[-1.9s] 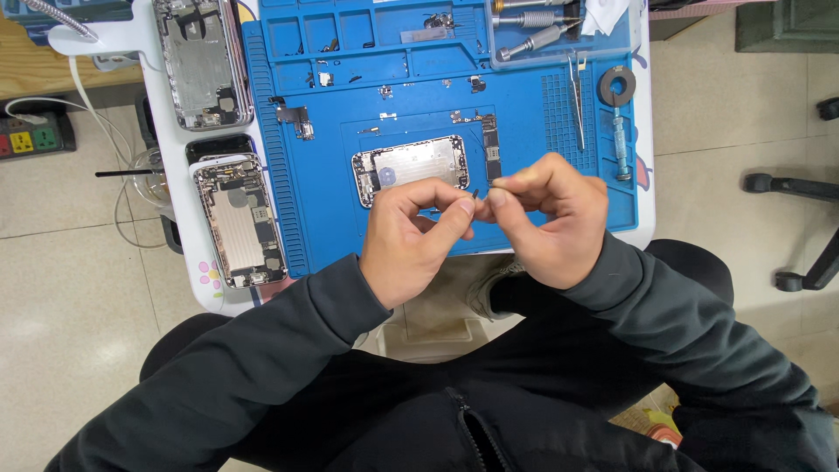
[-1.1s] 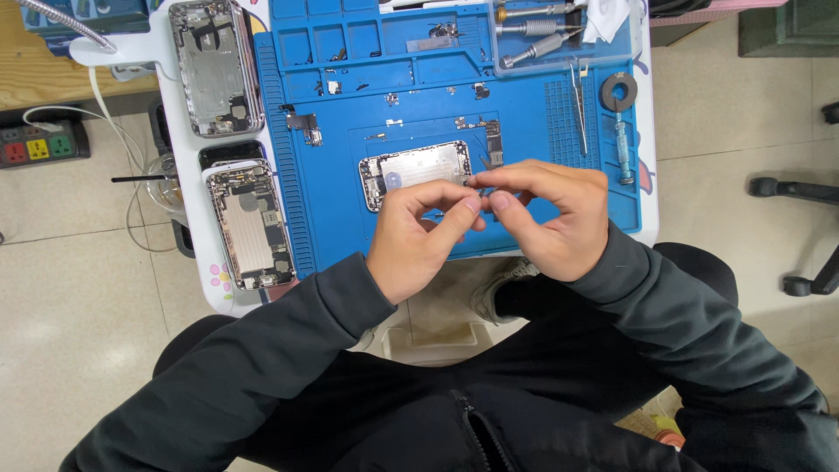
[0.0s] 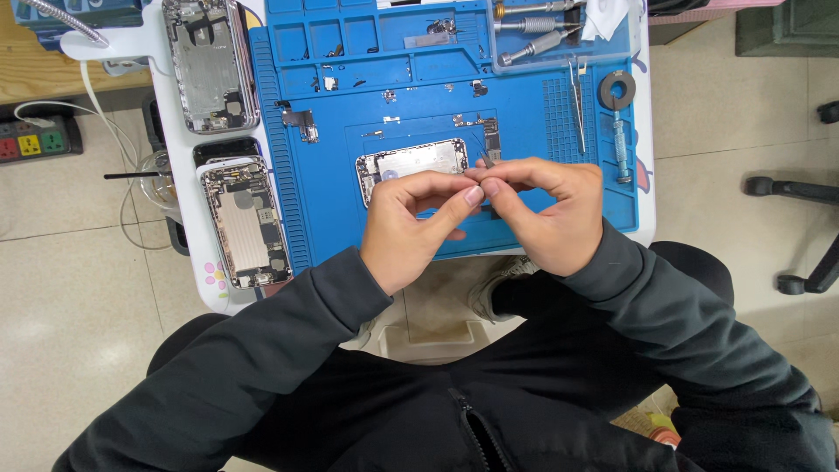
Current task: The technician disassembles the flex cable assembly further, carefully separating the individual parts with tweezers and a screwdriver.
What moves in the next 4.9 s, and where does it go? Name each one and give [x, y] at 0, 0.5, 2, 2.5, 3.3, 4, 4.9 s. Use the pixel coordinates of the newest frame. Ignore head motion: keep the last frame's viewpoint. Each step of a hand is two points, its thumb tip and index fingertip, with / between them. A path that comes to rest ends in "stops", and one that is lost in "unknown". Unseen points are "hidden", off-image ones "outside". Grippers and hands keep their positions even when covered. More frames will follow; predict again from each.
small dark scalpel blade: [488, 160] [511, 150] [487, 188] [485, 194] stops
left hand: [482, 196]/[483, 185] [462, 190]/[462, 198] [476, 194]/[478, 191] stops
right hand: [487, 176]/[479, 178] [516, 165]/[535, 132] [483, 196]/[483, 175] [486, 205]/[476, 186] stops

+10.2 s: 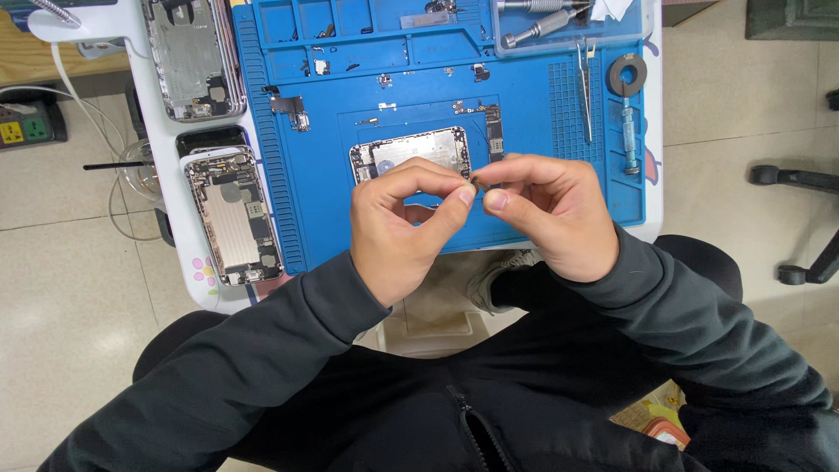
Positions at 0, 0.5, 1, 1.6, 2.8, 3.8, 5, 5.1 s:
right hand: [482, 196]/[474, 178] [482, 193]/[476, 177] [482, 189]/[477, 176] [482, 189]/[477, 175] [480, 196]/[479, 178] [487, 199]/[489, 193] [482, 199]/[481, 195] [480, 201]/[480, 197]

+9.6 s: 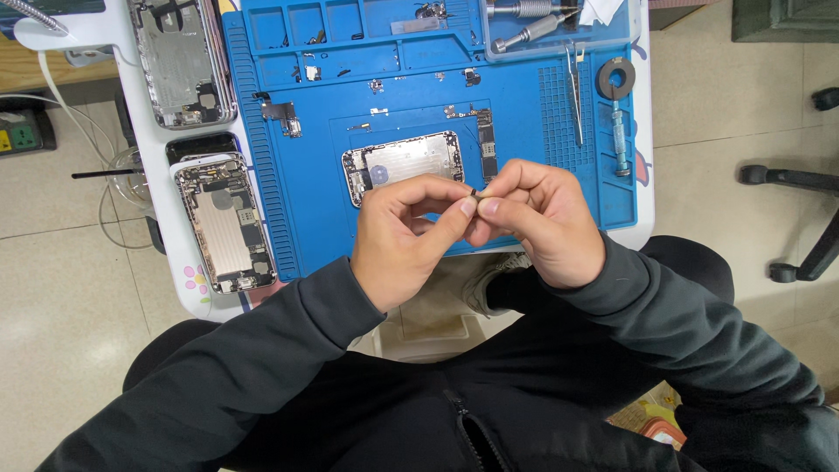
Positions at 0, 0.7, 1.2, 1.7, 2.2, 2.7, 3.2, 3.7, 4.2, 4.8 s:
small dark scalpel blade: hidden [495, 188] [640, 47] [627, 74] stops
silver tweezers: [575, 97] [575, 97] [575, 97] [575, 97] [575, 97] [574, 57] [495, 193] stops
left hand: [469, 202]/[475, 201] [475, 201]/[483, 199] [476, 202]/[483, 199] [476, 207]/[481, 205] [476, 203]/[479, 206] [463, 202]/[462, 209] stops
right hand: [481, 204]/[480, 200] [506, 186]/[502, 182] [636, 56]/[648, 48] [633, 73]/[637, 74] [616, 45]/[616, 51] [570, 65]/[572, 65] [497, 199]/[494, 178] [502, 195]/[502, 183] stops

